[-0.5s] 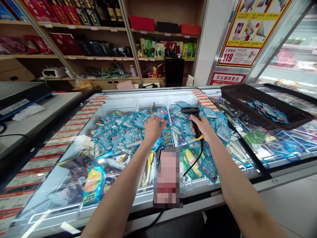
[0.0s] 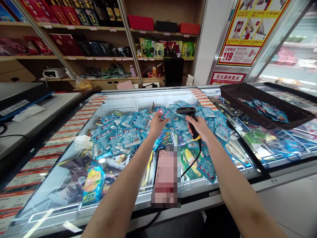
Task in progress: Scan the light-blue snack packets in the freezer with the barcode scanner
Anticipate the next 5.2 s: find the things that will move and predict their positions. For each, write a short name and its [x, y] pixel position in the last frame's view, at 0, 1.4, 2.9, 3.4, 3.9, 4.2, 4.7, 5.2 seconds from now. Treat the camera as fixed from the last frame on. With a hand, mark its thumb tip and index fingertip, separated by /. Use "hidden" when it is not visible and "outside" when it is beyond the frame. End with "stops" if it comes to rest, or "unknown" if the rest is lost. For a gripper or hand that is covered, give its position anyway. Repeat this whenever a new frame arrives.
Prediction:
black and yellow barcode scanner: [190, 118] [179, 125] [190, 117] [187, 118] [181, 123] [179, 125] [177, 126] [181, 123]
light-blue snack packet: [165, 116] [153, 117] hidden hidden hidden hidden hidden hidden
light-blue snack packet: hidden hidden hidden [156, 116] [151, 117] [151, 118] [151, 118] [146, 115]
left hand: [170, 119]/[162, 117] [150, 119]/[143, 116] [177, 130]/[171, 132] [149, 116]/[147, 118] [143, 118]/[141, 116] [143, 118]/[142, 115] [143, 118]/[142, 116] [138, 116]/[137, 112]
right hand: [186, 116]/[188, 121] [177, 129]/[183, 134] [187, 116]/[187, 121] [184, 118]/[184, 122] [179, 125]/[180, 128] [177, 128]/[178, 130] [176, 131]/[180, 135] [179, 126]/[180, 129]

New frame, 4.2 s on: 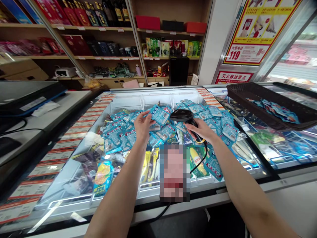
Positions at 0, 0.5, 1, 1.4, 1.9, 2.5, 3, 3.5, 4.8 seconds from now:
black and yellow barcode scanner: [187, 122] [186, 123] [190, 120] [197, 115] [189, 119] [196, 124] [189, 130] [190, 133] [199, 125]
left hand: [152, 114]/[150, 112] [152, 114]/[150, 113] [147, 113]/[146, 109] [148, 116]/[146, 109] [181, 125]/[177, 122] [164, 122]/[160, 118] [160, 122]/[156, 120] [163, 122]/[158, 120] [156, 121]/[154, 118]
right hand: [186, 125]/[186, 128] [185, 128]/[188, 132] [188, 123]/[188, 126] [196, 114]/[193, 118] [189, 119]/[190, 126] [195, 127]/[195, 130] [188, 136]/[190, 138] [189, 139]/[189, 142] [198, 128]/[194, 130]

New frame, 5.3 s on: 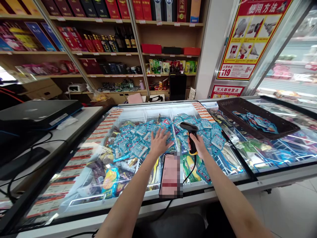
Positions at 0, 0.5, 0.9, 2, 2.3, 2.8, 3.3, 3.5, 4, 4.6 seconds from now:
left hand: [170, 139]/[169, 131] [160, 137]/[163, 133] [155, 135]/[156, 132] [175, 133]/[174, 127] [166, 128]/[161, 124] [161, 128]/[156, 128] [161, 129]/[154, 126] [161, 129]/[154, 127] [161, 129]/[155, 126] [143, 131]/[136, 123]
right hand: [191, 134]/[188, 135] [194, 133]/[190, 133] [192, 132]/[190, 136] [194, 131]/[191, 132] [193, 132]/[191, 134] [187, 140]/[188, 142] [187, 142]/[188, 146] [187, 142]/[188, 146] [190, 137]/[189, 138] [193, 133]/[191, 134]

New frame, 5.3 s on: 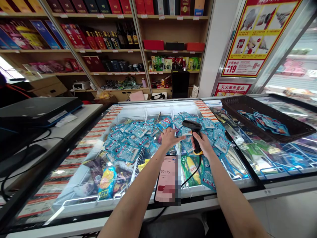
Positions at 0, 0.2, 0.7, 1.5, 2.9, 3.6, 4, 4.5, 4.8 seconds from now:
black and yellow barcode scanner: [195, 132] [194, 132] [192, 134] [186, 133] [186, 133] [188, 132] [189, 131] [188, 130] [187, 133]
light-blue snack packet: hidden hidden hidden hidden hidden hidden hidden [168, 125] [161, 124]
left hand: [183, 137]/[177, 132] [182, 137]/[176, 130] [166, 131]/[162, 123] [161, 129]/[156, 127] [163, 130]/[158, 125] [159, 137]/[160, 132] [167, 133]/[166, 132] [171, 129]/[166, 126] [159, 125]/[156, 126]
right hand: [194, 133]/[192, 135] [194, 132]/[192, 135] [191, 135]/[190, 139] [185, 135]/[184, 137] [185, 134]/[185, 138] [186, 133]/[186, 136] [187, 131]/[186, 133] [187, 131]/[186, 133] [185, 135]/[186, 138]

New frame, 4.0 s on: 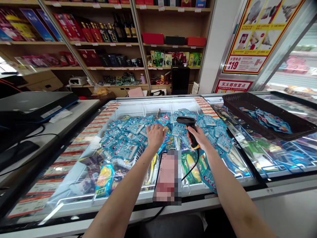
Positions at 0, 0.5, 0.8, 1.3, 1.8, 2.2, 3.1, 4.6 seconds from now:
black and yellow barcode scanner: [190, 128] [189, 127] [188, 129] [186, 131] [186, 131] [186, 130] [188, 124] [181, 130]
light-blue snack packet: hidden [168, 122] [160, 120] [162, 120] [163, 120] [163, 121] hidden hidden
left hand: [166, 130]/[165, 129] [170, 126]/[165, 123] [158, 122]/[155, 123] [161, 122]/[157, 123] [162, 122]/[158, 123] [161, 123]/[158, 123] [144, 129]/[143, 121] [159, 127]/[158, 126]
right hand: [188, 128]/[187, 130] [188, 128]/[187, 130] [186, 131]/[187, 136] [185, 134]/[187, 138] [185, 134]/[187, 138] [186, 132]/[186, 135] [188, 124]/[186, 126] [179, 133]/[182, 136]

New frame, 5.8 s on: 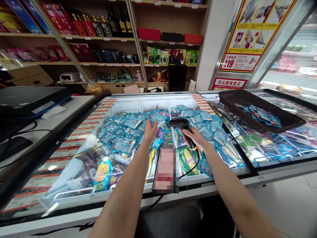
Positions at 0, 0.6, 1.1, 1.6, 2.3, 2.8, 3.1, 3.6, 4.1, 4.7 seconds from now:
black and yellow barcode scanner: [184, 129] [190, 125] [194, 121] [194, 121] [194, 121] [188, 125] [187, 125] [187, 125] [189, 124] [192, 123]
light-blue snack packet: [158, 118] [158, 117] [149, 116] hidden hidden hidden hidden hidden hidden hidden
light-blue snack packet: hidden hidden hidden hidden [172, 122] [162, 117] [162, 117] [162, 118] [156, 119] [153, 121]
left hand: [158, 121]/[155, 123] [157, 121]/[155, 122] [152, 122]/[141, 109] [158, 121]/[158, 118] [172, 126]/[167, 119] [161, 120]/[155, 113] [160, 120]/[153, 114] [160, 120]/[153, 114] [153, 120]/[153, 117] [152, 133]/[152, 126]
right hand: [184, 131]/[184, 135] [189, 126]/[187, 129] [194, 121]/[192, 124] [194, 120]/[191, 123] [193, 120]/[190, 122] [187, 126]/[187, 130] [187, 127]/[187, 132] [187, 127]/[186, 131] [188, 125]/[187, 128] [191, 123]/[190, 127]

